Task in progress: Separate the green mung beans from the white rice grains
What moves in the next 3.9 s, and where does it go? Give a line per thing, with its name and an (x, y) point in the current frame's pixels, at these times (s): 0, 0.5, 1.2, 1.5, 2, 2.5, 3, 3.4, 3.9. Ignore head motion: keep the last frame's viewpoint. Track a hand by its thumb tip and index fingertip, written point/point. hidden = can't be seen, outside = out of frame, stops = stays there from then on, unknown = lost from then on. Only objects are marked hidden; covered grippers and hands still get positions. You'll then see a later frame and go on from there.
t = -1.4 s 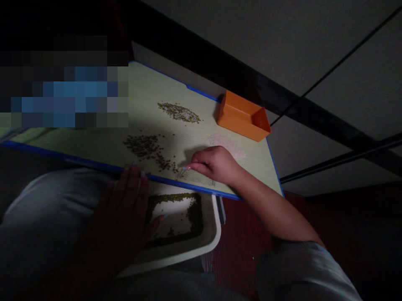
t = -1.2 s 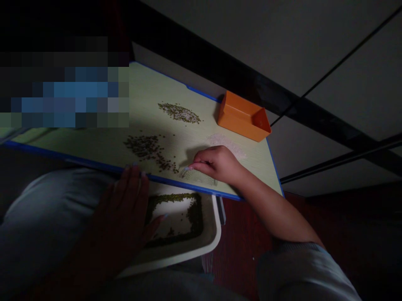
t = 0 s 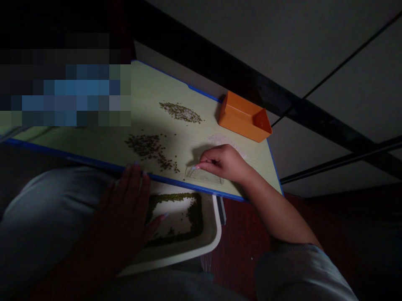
clear plastic protractor-shaped scraper: (204, 173) (204, 173) (203, 176) (199, 178) (193, 175) (205, 162) (202, 160) (218, 141) (184, 149)
left hand: (167, 216)/(150, 176) (167, 216)/(150, 175) (166, 215)/(149, 175) (166, 216)/(149, 176) (167, 214)/(149, 176) (165, 216)/(149, 177) (164, 215)/(150, 178) (160, 213)/(150, 182) (157, 211)/(148, 180)
right hand: (194, 170)/(204, 169) (193, 168)/(206, 170) (192, 173)/(202, 172) (189, 171)/(203, 173) (184, 165)/(197, 168) (201, 151)/(211, 153) (199, 149)/(207, 153) (223, 130)/(227, 139) (182, 141)/(193, 148)

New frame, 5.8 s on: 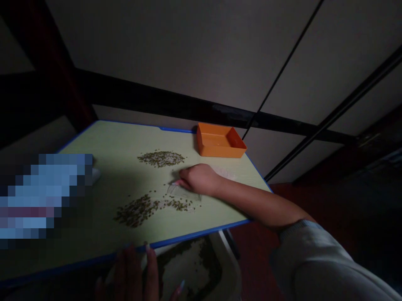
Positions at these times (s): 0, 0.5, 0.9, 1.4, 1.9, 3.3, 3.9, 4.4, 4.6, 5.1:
clear plastic protractor-shaped scraper: (185, 191) (204, 202) (219, 204) (217, 220) (209, 213) (200, 212) (184, 211) (185, 225) (191, 211) (182, 224)
right hand: (175, 183)/(185, 181) (186, 202)/(197, 195) (208, 204)/(220, 199) (206, 217)/(217, 213) (198, 205)/(207, 205) (189, 207)/(199, 208) (173, 206)/(185, 203) (174, 224)/(187, 215) (178, 210)/(190, 206) (166, 223)/(179, 213)

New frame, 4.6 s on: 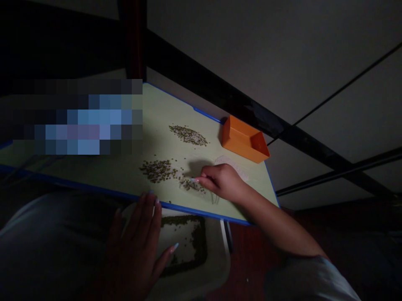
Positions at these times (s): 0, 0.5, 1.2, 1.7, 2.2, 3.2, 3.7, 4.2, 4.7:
clear plastic protractor-shaped scraper: (202, 190) (191, 197) (196, 189) (225, 191) (232, 190) (221, 187) (223, 199) (222, 200) (219, 198)
left hand: (177, 244)/(162, 204) (172, 243)/(162, 206) (172, 242)/(161, 206) (171, 241)/(161, 206) (174, 242)/(162, 206) (169, 240)/(161, 206) (169, 241)/(161, 206) (170, 241)/(161, 205) (175, 245)/(162, 205)
right hand: (192, 183)/(202, 185) (180, 190)/(190, 187) (188, 179)/(197, 180) (226, 182)/(231, 189) (236, 178)/(239, 186) (220, 174)/(225, 183) (224, 187)/(229, 197) (222, 187)/(228, 197) (217, 186)/(223, 196)

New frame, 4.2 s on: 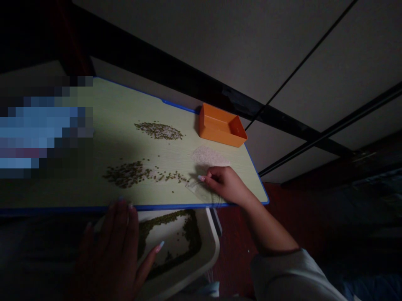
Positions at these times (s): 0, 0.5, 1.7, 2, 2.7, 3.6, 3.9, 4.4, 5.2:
clear plastic protractor-shaped scraper: (203, 191) (200, 189) (205, 188) (206, 188) (207, 187) (197, 183) (196, 184) (209, 164) (178, 179)
right hand: (201, 178)/(209, 186) (196, 178)/(205, 186) (205, 177)/(210, 184) (206, 176)/(212, 185) (208, 174)/(214, 182) (198, 170)/(204, 177) (194, 171)/(201, 177) (205, 154)/(212, 156) (166, 170)/(177, 172)

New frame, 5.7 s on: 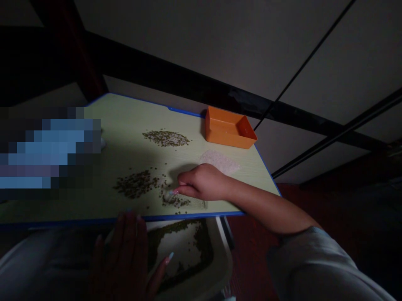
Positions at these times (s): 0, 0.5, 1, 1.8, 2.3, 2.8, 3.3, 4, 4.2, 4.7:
clear plastic protractor-shaped scraper: (188, 197) (198, 201) (199, 201) (201, 201) (195, 201) (190, 200) (186, 201) (182, 198) stops
left hand: (164, 255)/(146, 224) (165, 256)/(146, 224) (167, 254)/(146, 223) (168, 253)/(145, 221) (170, 254)/(145, 221) (170, 256)/(144, 221) (168, 255)/(145, 221) (168, 255)/(144, 221) (163, 254)/(137, 220) (165, 255)/(139, 219)
right hand: (173, 194)/(188, 192) (184, 196)/(195, 195) (185, 197)/(198, 196) (186, 199)/(200, 196) (181, 198)/(194, 195) (178, 191)/(191, 190) (172, 196)/(188, 193) (170, 192)/(184, 191) (172, 193)/(186, 192) (170, 189)/(185, 190)

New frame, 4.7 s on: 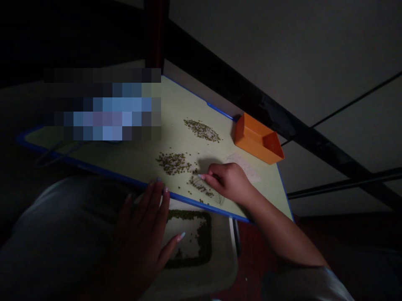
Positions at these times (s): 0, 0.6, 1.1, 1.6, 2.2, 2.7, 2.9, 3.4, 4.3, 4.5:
clear plastic protractor-shaped scraper: (209, 188) (199, 188) (193, 192) (209, 189) (238, 194) (231, 193) (232, 195) (232, 201) (228, 199) (228, 196)
left hand: (184, 234)/(172, 193) (181, 230)/(166, 188) (175, 228)/(166, 190) (175, 227)/(166, 190) (179, 232)/(175, 194) stops
right hand: (202, 177)/(211, 182) (193, 176)/(203, 177) (184, 180)/(195, 177) (201, 179)/(210, 180) (226, 188)/(239, 188) (221, 186)/(233, 187) (220, 189)/(231, 189) (220, 196)/(233, 196) (218, 192)/(229, 194) (220, 185)/(228, 188)

